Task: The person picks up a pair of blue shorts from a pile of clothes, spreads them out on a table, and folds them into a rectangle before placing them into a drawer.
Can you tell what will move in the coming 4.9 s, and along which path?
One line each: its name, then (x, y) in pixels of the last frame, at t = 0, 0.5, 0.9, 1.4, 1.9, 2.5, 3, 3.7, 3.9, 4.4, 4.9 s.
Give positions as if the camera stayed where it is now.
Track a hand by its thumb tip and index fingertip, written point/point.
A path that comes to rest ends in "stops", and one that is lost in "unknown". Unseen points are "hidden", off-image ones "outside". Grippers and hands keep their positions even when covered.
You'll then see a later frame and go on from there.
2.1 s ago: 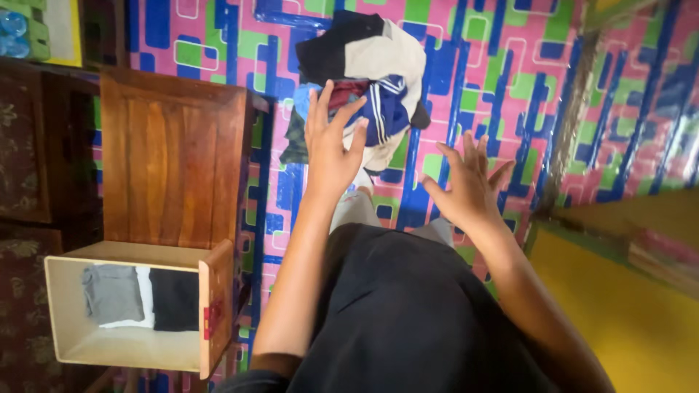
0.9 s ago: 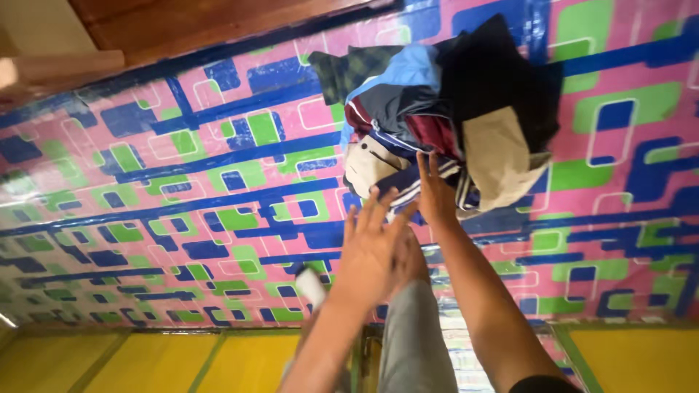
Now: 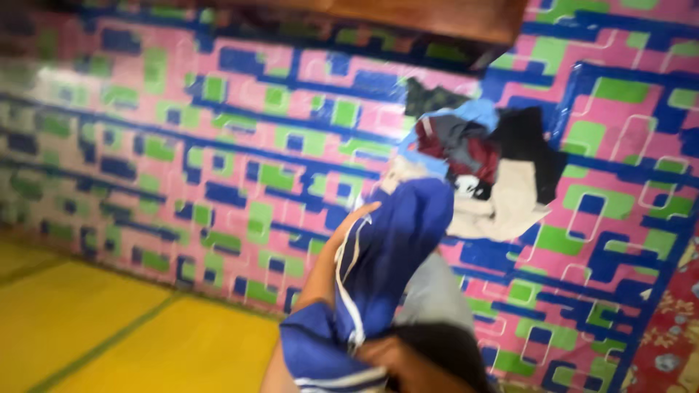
blue shorts with white stripes: (377, 273) (201, 236) (163, 220) (75, 121) outside outside outside outside outside outside outside
left hand: (357, 224)/(375, 227) (200, 257)/(198, 218) (124, 228)/(103, 210) (64, 138)/(40, 116) outside outside outside outside outside outside outside
right hand: (364, 355)/(352, 326) (189, 282)/(149, 229) (194, 227)/(182, 204) (115, 121)/(104, 126) outside outside outside outside outside outside outside

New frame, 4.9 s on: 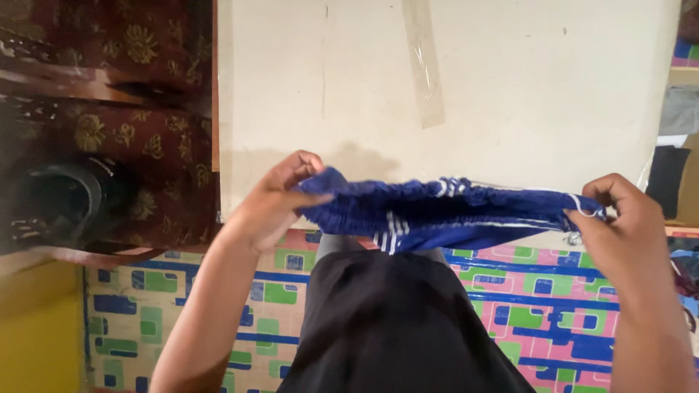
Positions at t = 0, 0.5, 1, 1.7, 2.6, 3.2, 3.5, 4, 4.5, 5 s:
blue shorts with white stripes: (437, 215) (476, 172) (421, 128) (441, 189) (475, 63) (433, 125) (428, 174) (431, 81) (431, 62) (427, 70)
left hand: (327, 198)/(325, 176) (350, 162)/(330, 154) (232, 30)/(233, 13) (420, 137)/(438, 106) (298, 11)/outside (332, 177)/(335, 166) (333, 262)/(339, 236) outside (369, 178)/(321, 151) (320, 181)/(313, 174)
right hand: (575, 213)/(584, 202) (648, 62)/(650, 42) (600, 63)/(611, 47) (500, 136)/(516, 110) (612, 103)/(625, 74) (543, 205)/(544, 186) (520, 269)/(513, 253) outside (473, 184)/(506, 158) (531, 194)/(536, 186)

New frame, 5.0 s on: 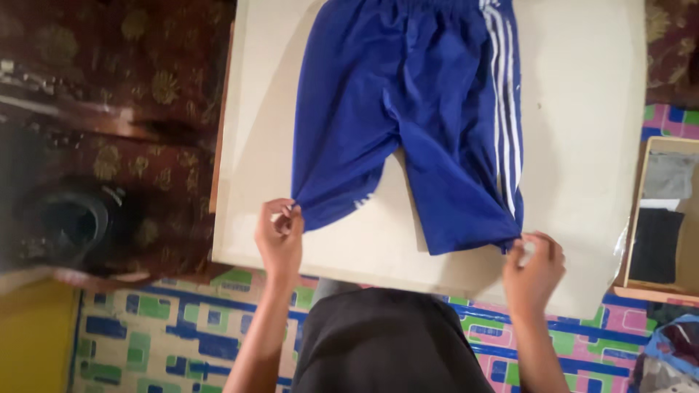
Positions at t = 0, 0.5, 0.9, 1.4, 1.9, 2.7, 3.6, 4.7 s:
blue shorts with white stripes: (410, 115) (386, 107) (376, 116) (373, 124) (369, 116) (362, 116) (361, 115) (351, 126)
left hand: (301, 210)/(294, 203) (254, 199)/(254, 194) (270, 211)/(251, 179) (255, 198)/(251, 187) (256, 181)/(253, 175) (245, 179)/(250, 165) (239, 170)/(238, 160) (203, 199)/(202, 181)
right hand: (510, 240)/(516, 232) (338, 198)/(340, 188) (308, 217)/(306, 196) (304, 228)/(305, 211) (258, 198)/(265, 188) (251, 190)/(260, 178) (247, 184)/(252, 167) (358, 245)/(353, 236)

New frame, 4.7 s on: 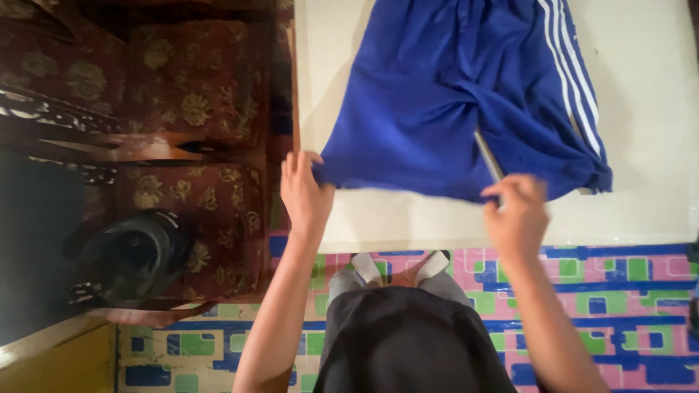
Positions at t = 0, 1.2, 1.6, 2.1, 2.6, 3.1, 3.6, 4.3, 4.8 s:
blue shorts with white stripes: (464, 87) (469, 117) (481, 118) (513, 119) (489, 127) (492, 122) (482, 141) (505, 125) (503, 134)
left hand: (319, 185)/(321, 165) (313, 230)/(310, 212) (512, 246)/(499, 217) (533, 236)/(538, 228) (510, 271)/(515, 256) (488, 175)/(484, 172) (399, 27)/(389, 8) (433, 187)/(420, 157) (376, 231)/(379, 220)
right hand: (489, 203)/(486, 194) (490, 237)/(488, 229) (613, 217)/(621, 196) (663, 218)/(658, 208) (648, 225)/(641, 225) (582, 111)/(580, 94) outside (546, 122)/(554, 101) (477, 260)/(475, 233)

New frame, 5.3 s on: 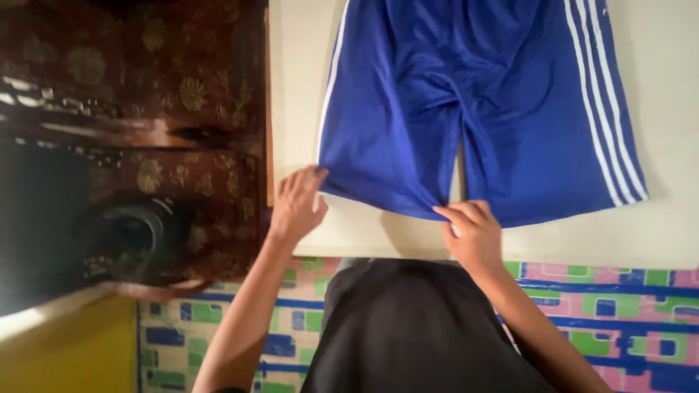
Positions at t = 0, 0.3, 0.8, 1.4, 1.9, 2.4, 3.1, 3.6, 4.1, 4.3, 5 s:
blue shorts with white stripes: (464, 93) (466, 96) (460, 99) (468, 84) (463, 58) (468, 62) (468, 62) (481, 71) (482, 72) (483, 73) (490, 72)
left hand: (317, 193)/(320, 172) (298, 187)/(302, 181) (297, 202)/(298, 196) (337, 140)/(322, 134) (326, 118)/(318, 108) (364, 125)/(326, 100) (354, 170)/(314, 142) (331, 184)/(315, 163) (325, 181)/(321, 170) (323, 180)/(319, 170) (338, 169)/(344, 154)
right hand: (446, 219)/(437, 207) (448, 230)/(438, 215) (429, 231)/(428, 229) (403, 24)/(411, 2) outside (356, 14)/outside (347, 90)/(363, 51) (368, 192)/(365, 177) (365, 195)/(365, 181) (368, 195)/(365, 180) (407, 142)/(409, 123)

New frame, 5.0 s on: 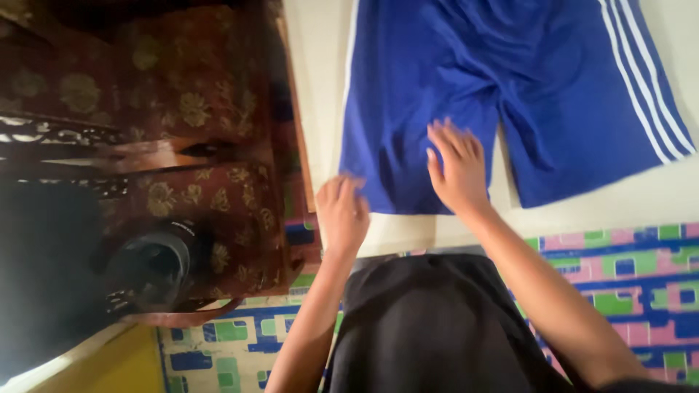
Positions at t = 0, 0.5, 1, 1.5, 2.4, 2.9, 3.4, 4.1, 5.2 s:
blue shorts with white stripes: (502, 76) (502, 76) (502, 76) (527, 70) (528, 67) (517, 75) (532, 74) (529, 67) (529, 62)
left hand: (358, 197)/(363, 181) (384, 168)/(364, 132) (536, 195)/(521, 165) (532, 201)/(539, 184) (544, 200)/(538, 175) (538, 198)/(527, 165) (540, 202)/(557, 175) (579, 111)/(585, 94) outside
right hand: (427, 159)/(427, 139) (495, 180)/(488, 158) (653, 150)/(657, 127) outside (689, 157)/(688, 149) (684, 157)/(680, 151) outside outside outside

